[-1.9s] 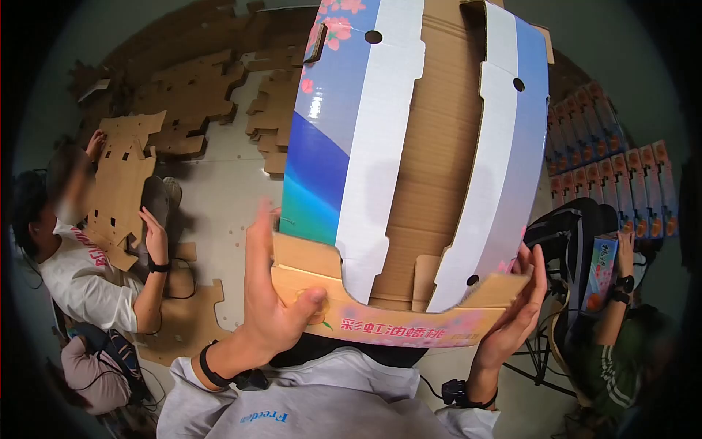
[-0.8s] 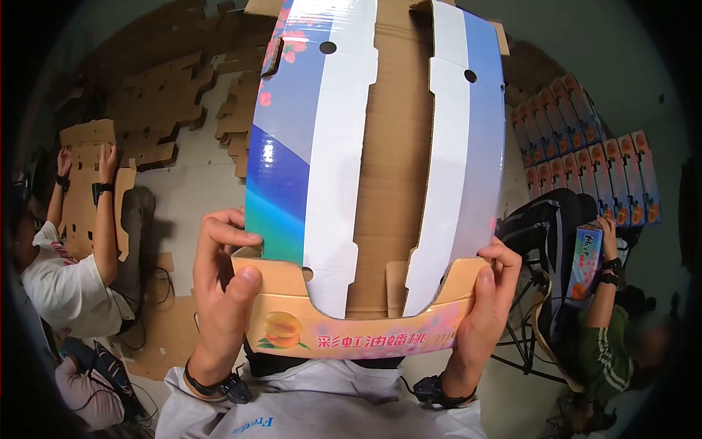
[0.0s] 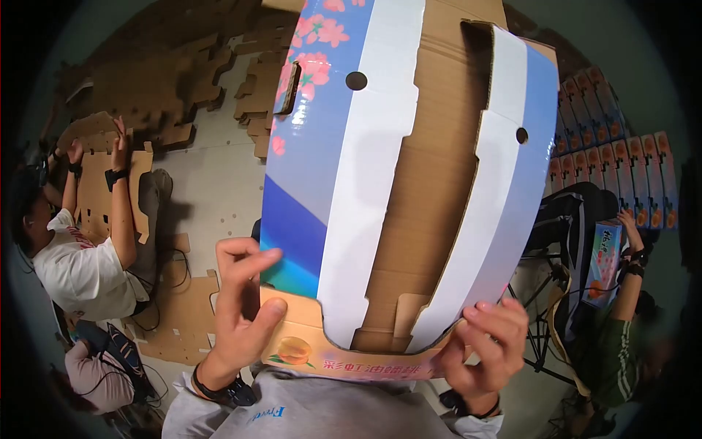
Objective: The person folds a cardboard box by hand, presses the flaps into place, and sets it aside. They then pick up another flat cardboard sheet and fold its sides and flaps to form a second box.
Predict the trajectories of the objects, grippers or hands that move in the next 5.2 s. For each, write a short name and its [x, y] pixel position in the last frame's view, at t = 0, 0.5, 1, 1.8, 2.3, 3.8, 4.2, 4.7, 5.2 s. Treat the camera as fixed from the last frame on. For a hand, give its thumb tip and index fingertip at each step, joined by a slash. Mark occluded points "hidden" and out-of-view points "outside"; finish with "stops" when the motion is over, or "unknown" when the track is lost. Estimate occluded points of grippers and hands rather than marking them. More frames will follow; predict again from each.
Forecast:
printed peach gift box: [400, 209] [408, 188] [367, 205] [368, 222] [385, 218] [403, 272] [381, 275] [365, 298] [365, 326]
left hand: [285, 309]/[273, 250] [354, 350]/[348, 328] [345, 376]/[321, 368] [315, 171]/[295, 163] [261, 129]/[287, 116] [307, 167]/[336, 146] [290, 169]/[300, 114] [259, 285]/[278, 213] [336, 315]/[334, 231]
right hand: [455, 342]/[448, 338] [396, 347]/[435, 359] [355, 406]/[377, 407] [451, 205]/[464, 177] [495, 119]/[486, 87] [533, 210]/[513, 217] [509, 204]/[518, 170] [453, 263]/[490, 197] [363, 315]/[335, 325]

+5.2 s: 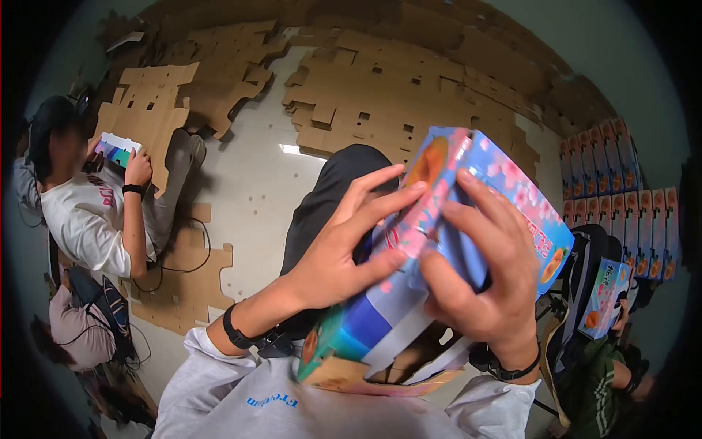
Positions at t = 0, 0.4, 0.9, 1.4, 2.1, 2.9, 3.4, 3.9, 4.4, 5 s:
printed peach gift box: [433, 269] [433, 258] [428, 246] [443, 233] [422, 252] [449, 244] [523, 271] [489, 276] [490, 252] [496, 225]
left hand: [405, 262]/[419, 189] [415, 244]/[440, 179] [386, 265]/[397, 172] [358, 220]/[327, 154] [384, 342]/[398, 310] [386, 311]/[416, 282] [389, 237]/[410, 218] [358, 220]/[374, 212] [365, 215]/[376, 211] [354, 212]/[358, 217]
right hand: [429, 263]/[422, 255] [436, 247]/[430, 249] [358, 295]/[371, 213] [547, 243]/[546, 217] [427, 361]/[502, 325] [491, 303]/[524, 273] [547, 309]/[532, 288] [484, 294]/[474, 279] [464, 229]/[449, 225] [436, 154]/[428, 159]

